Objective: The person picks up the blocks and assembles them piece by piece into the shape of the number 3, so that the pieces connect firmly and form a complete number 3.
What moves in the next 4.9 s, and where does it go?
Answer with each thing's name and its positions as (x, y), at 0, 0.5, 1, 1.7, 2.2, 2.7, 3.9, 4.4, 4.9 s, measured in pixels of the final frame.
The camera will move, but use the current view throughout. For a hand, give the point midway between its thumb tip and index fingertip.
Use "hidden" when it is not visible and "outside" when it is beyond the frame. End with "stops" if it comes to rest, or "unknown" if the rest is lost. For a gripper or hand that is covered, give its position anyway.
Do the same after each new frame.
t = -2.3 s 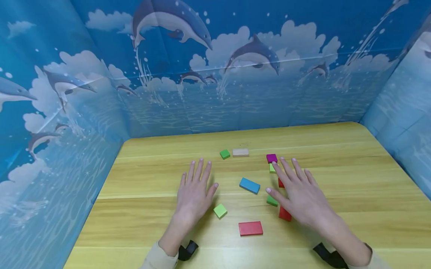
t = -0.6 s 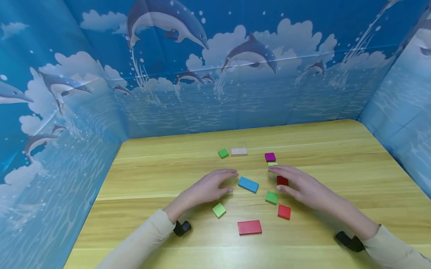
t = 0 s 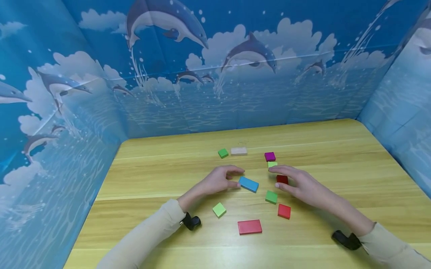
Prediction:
blue rectangular block: (249, 184) (249, 183) (243, 180) (236, 177) stops
red square block: (282, 179) (282, 179) (282, 179) (282, 179) (282, 179) (282, 179) (281, 181) (274, 183) (266, 179)
left hand: (250, 179) (253, 182) (247, 180) (240, 179) stops
right hand: (279, 178) (278, 178) (279, 178) (279, 178) (280, 179) (284, 181) (287, 182) (280, 182) (273, 179)

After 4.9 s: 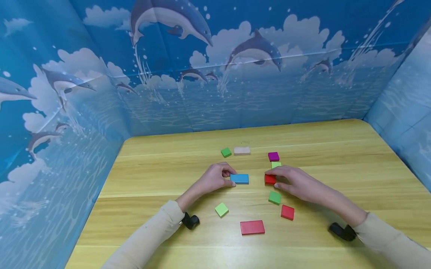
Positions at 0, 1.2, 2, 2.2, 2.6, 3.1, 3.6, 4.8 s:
red square block: (270, 179) (255, 177) stops
light green square block: (276, 164) (276, 164) (276, 164) (276, 165) (276, 165) (276, 166) (275, 166) (262, 169)
right hand: (277, 179) (262, 178) (260, 179) (261, 177) (276, 169) (283, 167) (282, 168) (268, 170)

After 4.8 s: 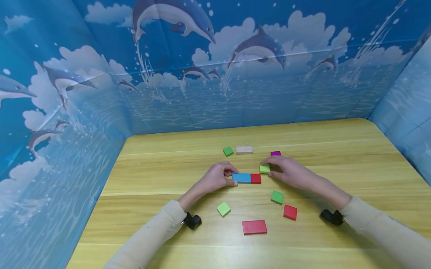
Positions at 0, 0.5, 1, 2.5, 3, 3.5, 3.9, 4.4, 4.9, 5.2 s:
light green square block: (265, 169) (261, 168) (259, 169) (255, 169) stops
right hand: (271, 170) (267, 170) (266, 170) (262, 168) (262, 168) (265, 168) (269, 176) (278, 187) (279, 197) (280, 197)

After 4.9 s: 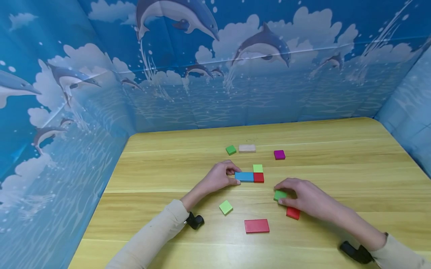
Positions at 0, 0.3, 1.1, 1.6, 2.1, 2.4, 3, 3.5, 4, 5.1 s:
green square block: (280, 196) (280, 195) (279, 194) (273, 193) (268, 192) (263, 191) (261, 191) (261, 192) (260, 190) (259, 188)
right hand: (283, 196) (283, 197) (283, 197) (278, 196) (274, 194) (270, 193) (267, 193) (268, 192) (268, 191) (267, 188)

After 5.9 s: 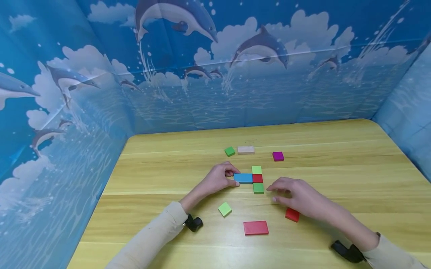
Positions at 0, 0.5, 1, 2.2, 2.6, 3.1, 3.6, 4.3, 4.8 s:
red square block: (292, 214) (292, 214) (293, 214) (289, 213) (279, 207) (269, 204) (263, 203) (261, 203) (259, 202)
right hand: (276, 195) (286, 206) (290, 215) (292, 215) (284, 209) (275, 205) (269, 204) stops

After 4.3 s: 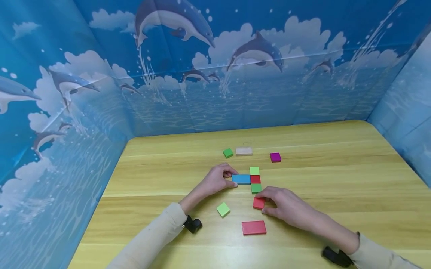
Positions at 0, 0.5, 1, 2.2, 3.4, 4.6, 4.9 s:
right hand: (265, 204) (264, 204) (264, 204) (264, 203) (263, 201) (259, 185) (259, 184)

